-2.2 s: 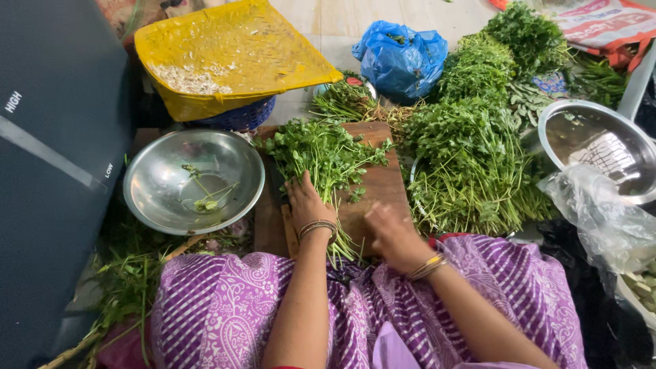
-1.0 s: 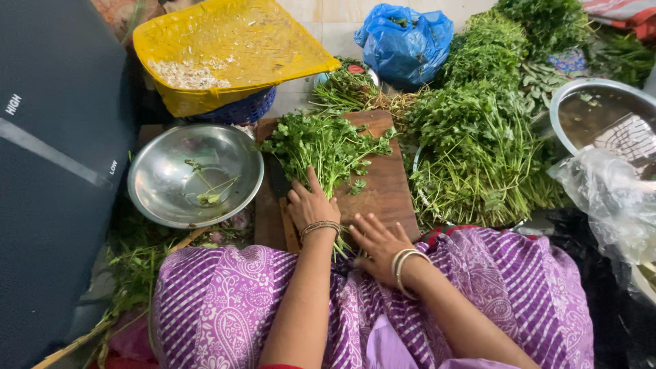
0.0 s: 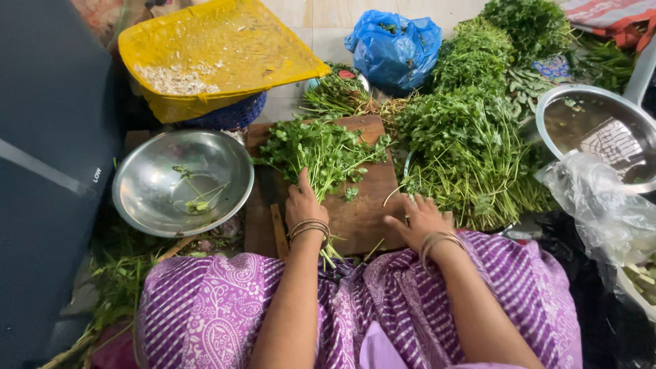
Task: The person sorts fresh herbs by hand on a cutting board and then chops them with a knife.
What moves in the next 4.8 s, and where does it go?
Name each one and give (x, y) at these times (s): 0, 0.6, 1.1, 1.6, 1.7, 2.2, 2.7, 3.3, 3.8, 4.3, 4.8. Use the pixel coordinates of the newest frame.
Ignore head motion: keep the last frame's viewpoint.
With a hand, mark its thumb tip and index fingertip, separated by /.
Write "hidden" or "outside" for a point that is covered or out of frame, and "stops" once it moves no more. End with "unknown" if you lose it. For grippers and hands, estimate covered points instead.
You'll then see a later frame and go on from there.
bunch of fresh coriander: (320, 170) (325, 166) (317, 171) (312, 170) (317, 169) (315, 157) (297, 102) (315, 116) (303, 115) (308, 102) (327, 109)
left hand: (315, 206)/(302, 168) (332, 193)/(304, 171) (325, 193)/(302, 171) (323, 193)/(303, 170) (328, 196)/(307, 171) (324, 181)/(306, 156) (301, 143)/(282, 107) (322, 151)/(296, 114) (312, 148)/(283, 118) (313, 143)/(287, 109) (329, 148)/(301, 105)
right hand: (386, 220)/(404, 194) (336, 225)/(338, 200) (391, 190)/(382, 187) (374, 242)/(375, 243) (358, 222)/(359, 218) (367, 205)/(353, 192) (326, 233)/(325, 202) (349, 171)/(346, 164) (342, 192)/(333, 169) (363, 168)/(358, 157) (389, 141)/(400, 116)

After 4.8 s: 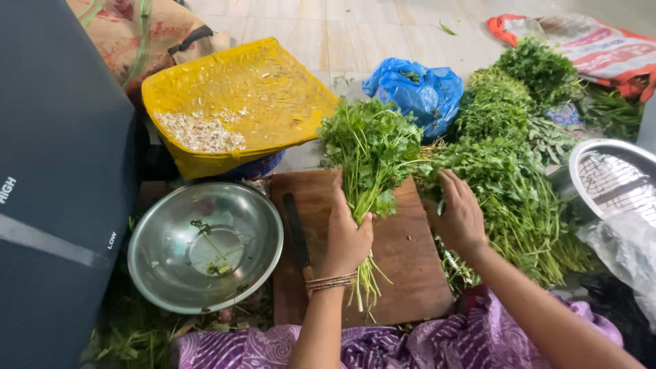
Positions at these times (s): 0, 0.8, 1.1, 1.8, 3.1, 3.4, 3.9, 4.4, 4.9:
bunch of fresh coriander: (367, 174) (369, 233) (358, 221) (355, 188) (357, 195) (371, 201) (334, 178) (300, 173) (320, 179)
left hand: (368, 215)/(339, 170) (375, 256)/(349, 198) (348, 235)/(341, 219) (343, 210)/(331, 201) (348, 222)/(332, 217) (362, 231)/(347, 228) (343, 205)/(331, 206) (308, 199)/(294, 196) (328, 205)/(320, 211)
right hand: (425, 202)/(435, 176) (378, 215)/(367, 206) (375, 247)/(377, 235) (348, 324)/(354, 277) (393, 256)/(400, 246) (394, 243)/(394, 234) (362, 252)/(351, 206) (345, 278)/(339, 247) (349, 247)/(352, 243)

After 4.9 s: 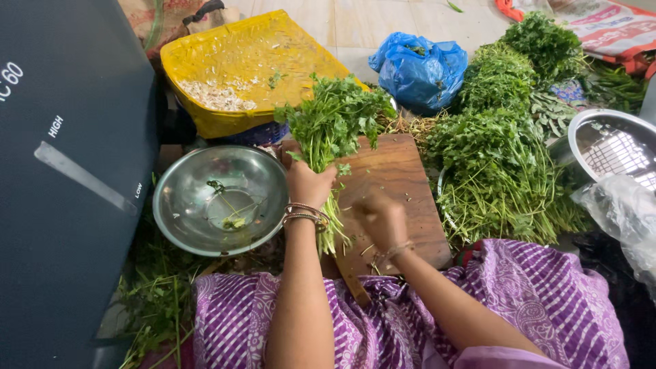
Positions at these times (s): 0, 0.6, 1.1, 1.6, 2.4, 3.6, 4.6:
bunch of fresh coriander: (326, 141) (330, 138) (319, 144) (321, 140) (332, 143) (349, 120) (349, 176)
knife with dark blade and wooden handle: (337, 253) (337, 253) (337, 253) (337, 253) (337, 253) (382, 237) (425, 182)
left hand: (332, 165)/(325, 172) (340, 163)/(337, 162) (331, 164)/(321, 159) (331, 163)/(323, 161) (345, 165)/(340, 157) (354, 152)/(349, 155) (345, 205)/(334, 177)
right hand: (352, 206)/(354, 203) (366, 199)/(360, 167) (396, 302)/(388, 281) (362, 250)/(363, 247) (378, 184)/(378, 176) (392, 240)/(387, 226) (420, 221)/(419, 206)

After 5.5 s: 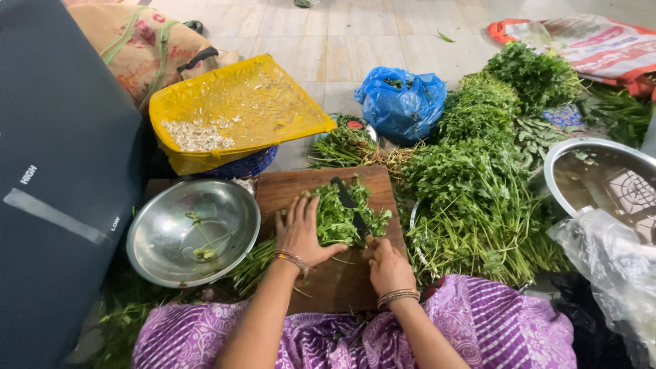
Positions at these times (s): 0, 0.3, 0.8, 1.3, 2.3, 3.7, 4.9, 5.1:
knife with dark blade and wooden handle: (357, 218) (370, 221) (384, 210) (391, 204) (394, 203) (392, 207) (429, 190) (446, 190)
left hand: (344, 249)/(313, 199) (358, 236)/(330, 196) (350, 233)/(340, 201) (355, 247)/(349, 208) (334, 263)/(354, 214) (328, 276)/(329, 255) (422, 198)/(417, 196) (431, 190)/(431, 195)
right hand: (373, 261)/(379, 243) (380, 256)/(388, 240) (388, 239)/(397, 220) (390, 241)/(397, 222) (392, 238)/(400, 218) (390, 239)/(397, 221) (418, 231)/(437, 214) (427, 229)/(451, 214)

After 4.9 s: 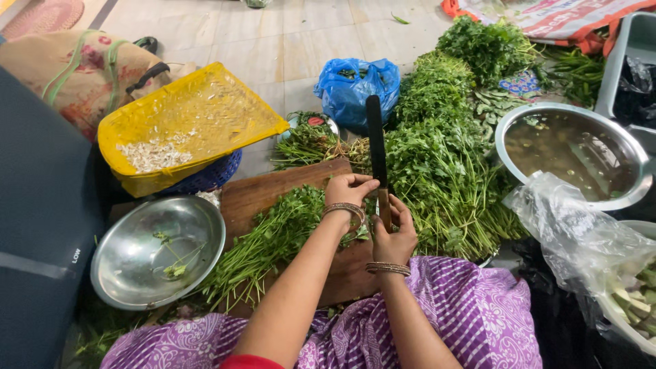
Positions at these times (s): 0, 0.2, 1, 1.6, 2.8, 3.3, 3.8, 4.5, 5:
bunch of fresh coriander: (277, 234) (277, 234) (277, 234) (283, 234) (270, 241) (272, 247) (272, 246) (270, 245) (283, 238)
knife with dark blade and wooden handle: (380, 174) (397, 172) (429, 174) (424, 175) (360, 205) (348, 232) (374, 219) (384, 214) (376, 202)
left hand: (376, 183)/(372, 182) (382, 174)/(385, 179) (385, 205)/(386, 183) (336, 206)/(305, 177) (310, 221)/(303, 200) (309, 216)/(300, 196) (308, 216)/(297, 197) (302, 211)/(292, 196) (335, 229)/(307, 173)
right hand: (375, 217)/(391, 197) (384, 214)/(404, 195) (402, 209)/(428, 197) (400, 210)/(420, 198) (358, 233)/(366, 234) (355, 264)/(367, 250) (368, 227)/(381, 214) (391, 231)/(395, 219) (380, 226)/(391, 214)

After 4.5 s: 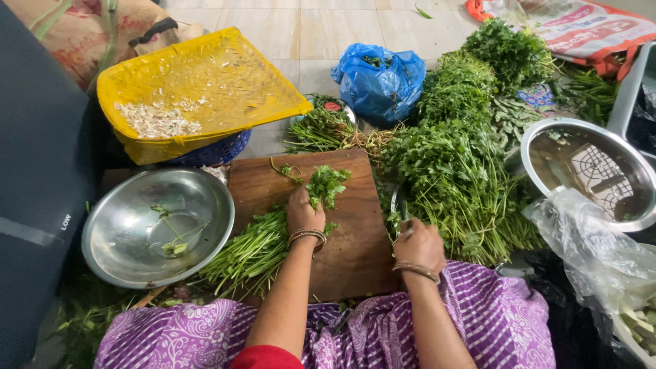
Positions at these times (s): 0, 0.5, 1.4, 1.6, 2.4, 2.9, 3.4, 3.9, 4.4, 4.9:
bunch of fresh coriander: (277, 232) (295, 225) (293, 228) (292, 229) (287, 230) (283, 232) (280, 232) (278, 231) (278, 230) (281, 236)
knife with dark blade and wooden handle: (403, 213) (395, 201) (377, 207) (372, 203) (383, 202) (368, 201) (349, 212) (351, 221) (352, 218) (369, 206)
left hand: (317, 200)/(307, 183) (353, 223)/(330, 162) (353, 234)/(321, 181) (336, 235)/(328, 185) (343, 220)/(333, 197) (334, 218)/(334, 195) (337, 228)/(352, 195) (335, 229)/(352, 196) (341, 226)/(343, 188) (333, 214)/(338, 199)
right hand: (409, 231)/(413, 219) (397, 225)/(409, 214) (381, 229)/(389, 218) (378, 229)/(386, 218) (384, 227)/(396, 215) (371, 228)/(381, 213) (353, 233)/(360, 219) (382, 227)/(397, 212) (350, 248)/(366, 224) (377, 234)/(387, 211)

